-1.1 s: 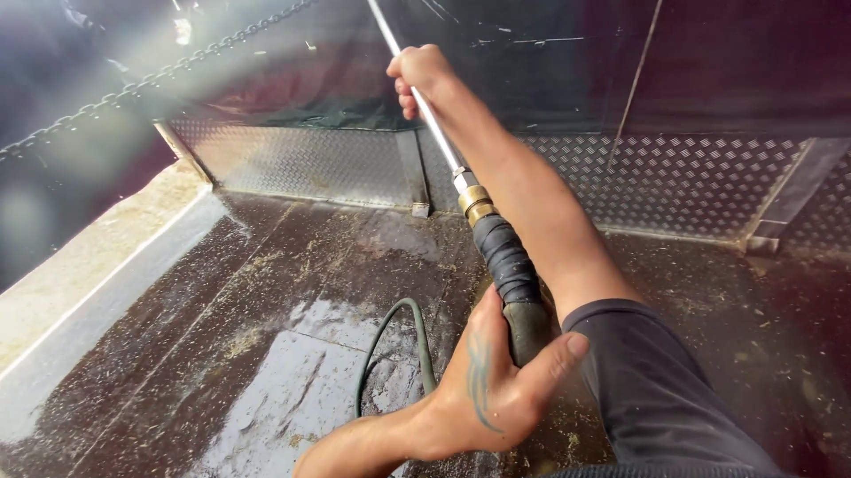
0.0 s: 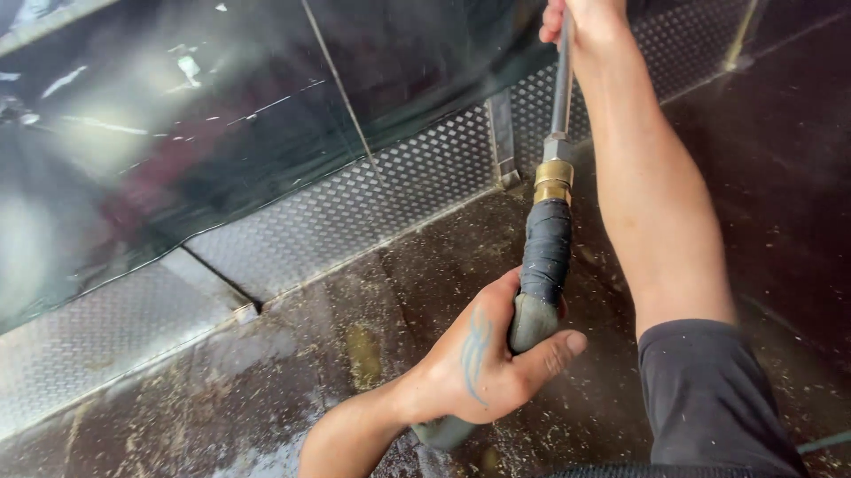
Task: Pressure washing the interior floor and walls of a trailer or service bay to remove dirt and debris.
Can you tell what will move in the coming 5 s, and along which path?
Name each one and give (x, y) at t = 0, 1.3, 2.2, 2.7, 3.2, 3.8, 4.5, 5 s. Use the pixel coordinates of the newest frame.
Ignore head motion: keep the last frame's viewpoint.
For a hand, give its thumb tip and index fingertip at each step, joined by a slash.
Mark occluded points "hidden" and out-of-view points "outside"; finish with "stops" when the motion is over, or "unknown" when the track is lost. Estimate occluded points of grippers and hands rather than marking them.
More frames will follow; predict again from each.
pressure washer lance with hose: (553, 181) (564, 91) (699, 86) (799, 75) outside outside outside outside
left hand: (582, 337)/(540, 326) (565, 125)/(544, 124) (708, 85)/(704, 115) unknown
right hand: outside (579, 6)/(575, 1) (704, 15)/(711, 13) outside outside outside outside outside

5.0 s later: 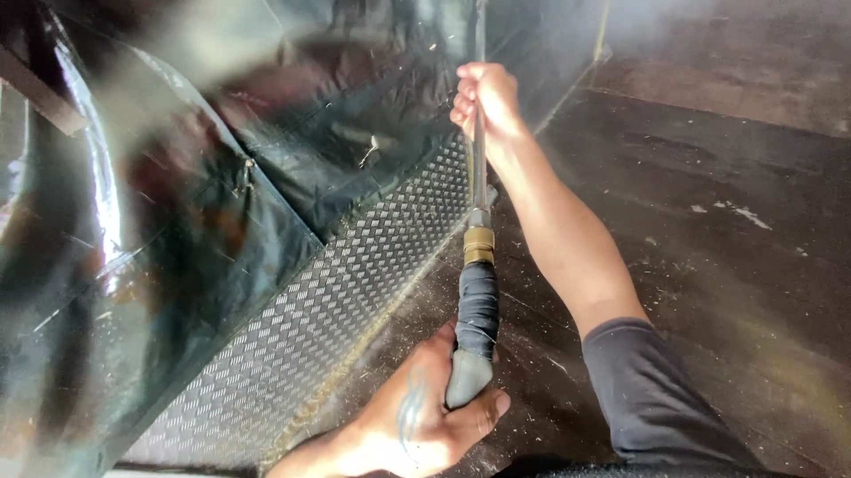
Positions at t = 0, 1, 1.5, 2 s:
pressure washer lance with hose: (479, 246) (707, 318) outside outside
left hand: (502, 396)/(475, 380) outside outside outside
right hand: (464, 76)/(458, 62) (711, 102)/(706, 97) outside outside

